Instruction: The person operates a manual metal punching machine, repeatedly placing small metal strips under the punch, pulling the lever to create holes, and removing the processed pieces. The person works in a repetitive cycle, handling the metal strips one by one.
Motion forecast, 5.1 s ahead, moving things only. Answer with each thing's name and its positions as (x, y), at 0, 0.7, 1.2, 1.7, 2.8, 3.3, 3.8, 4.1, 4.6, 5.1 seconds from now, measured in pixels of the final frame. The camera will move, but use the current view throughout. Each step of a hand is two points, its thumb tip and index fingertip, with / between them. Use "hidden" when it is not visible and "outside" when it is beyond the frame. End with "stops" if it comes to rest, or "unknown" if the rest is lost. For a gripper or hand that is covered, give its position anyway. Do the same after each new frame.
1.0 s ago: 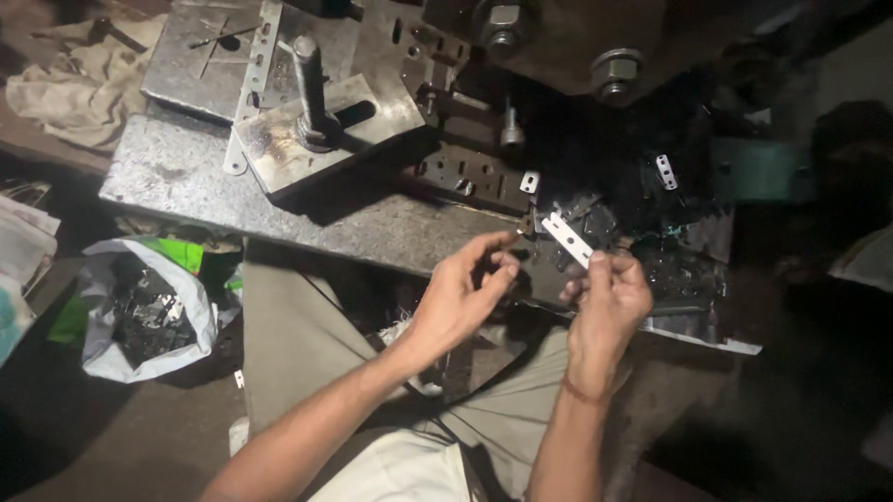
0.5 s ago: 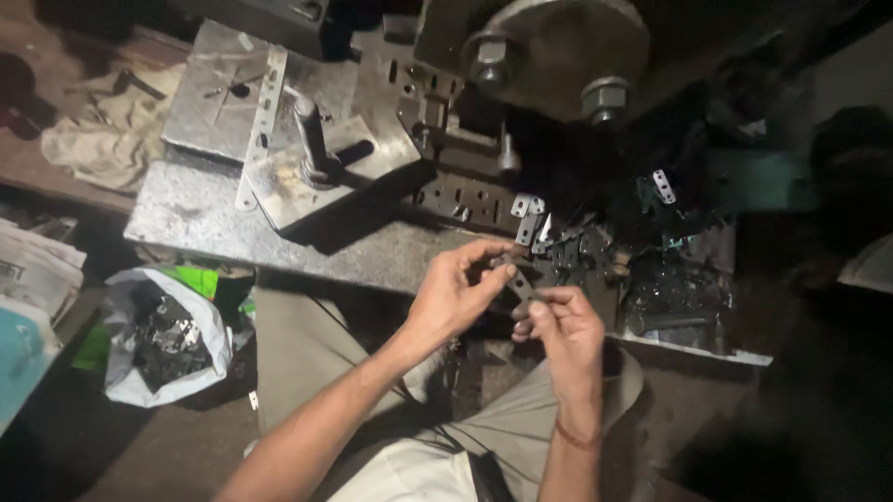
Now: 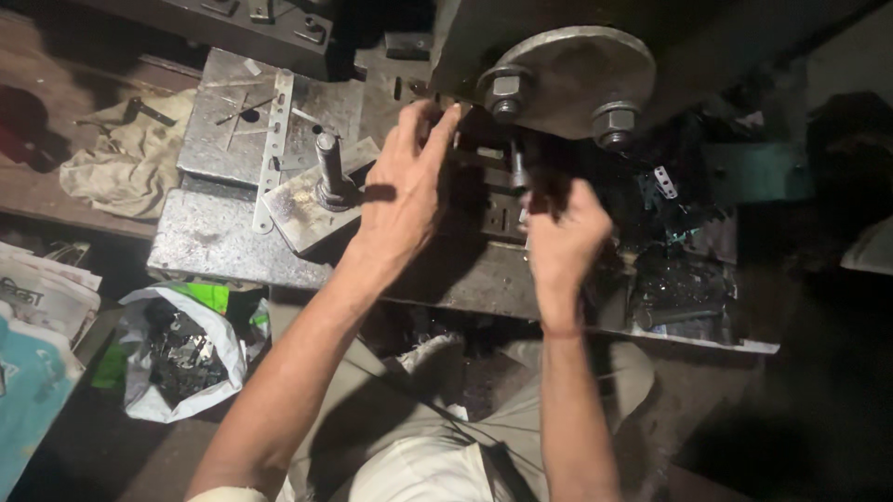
small metal strip with holes: (539, 179) (545, 172) (544, 174) (541, 163) (551, 244) (557, 327) (503, 365) (486, 374) (495, 357) (479, 363)
small punched metal strip: (487, 153) (487, 153) (487, 153) (487, 153) (474, 127) hidden hidden hidden (254, 363) (176, 358)
left hand: (421, 169)/(452, 104) (452, 142)/(434, 126) (451, 138)/(431, 105) (441, 141)/(442, 102) (443, 151)/(445, 125) (447, 184)/(454, 158) (436, 263)/(474, 219) (424, 256)/(461, 229) (251, 372)/(230, 356) (182, 372)/(160, 352)
right hand: (539, 190)/(543, 186) (552, 186)/(551, 179) (556, 188)/(550, 184) (552, 169)/(556, 174) (564, 266)/(567, 249) (572, 349)/(572, 334) (523, 384)/(523, 367) (506, 391)/(504, 376) (509, 374)/(505, 362) (491, 386)/(492, 369)

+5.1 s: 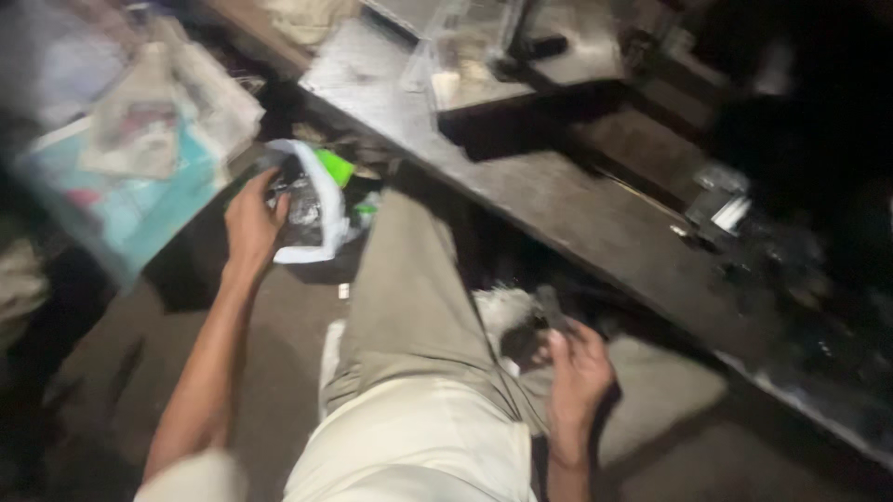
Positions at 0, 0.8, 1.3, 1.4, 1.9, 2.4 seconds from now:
small metal strip with holes: (551, 310) (711, 173) (667, 84) (679, 68) (699, 61) (690, 85)
left hand: (285, 198)/(274, 172) (645, 118)/(645, 41) (626, 79)/(688, 16) (627, 77)/(695, 13) (635, 75)/outside (483, 258)/(506, 229)
right hand: (555, 336)/(563, 321) (718, 164)/(742, 159) (729, 123)/(747, 112) (725, 121)/(746, 117) (726, 101)/(733, 92) (632, 324)/(655, 312)

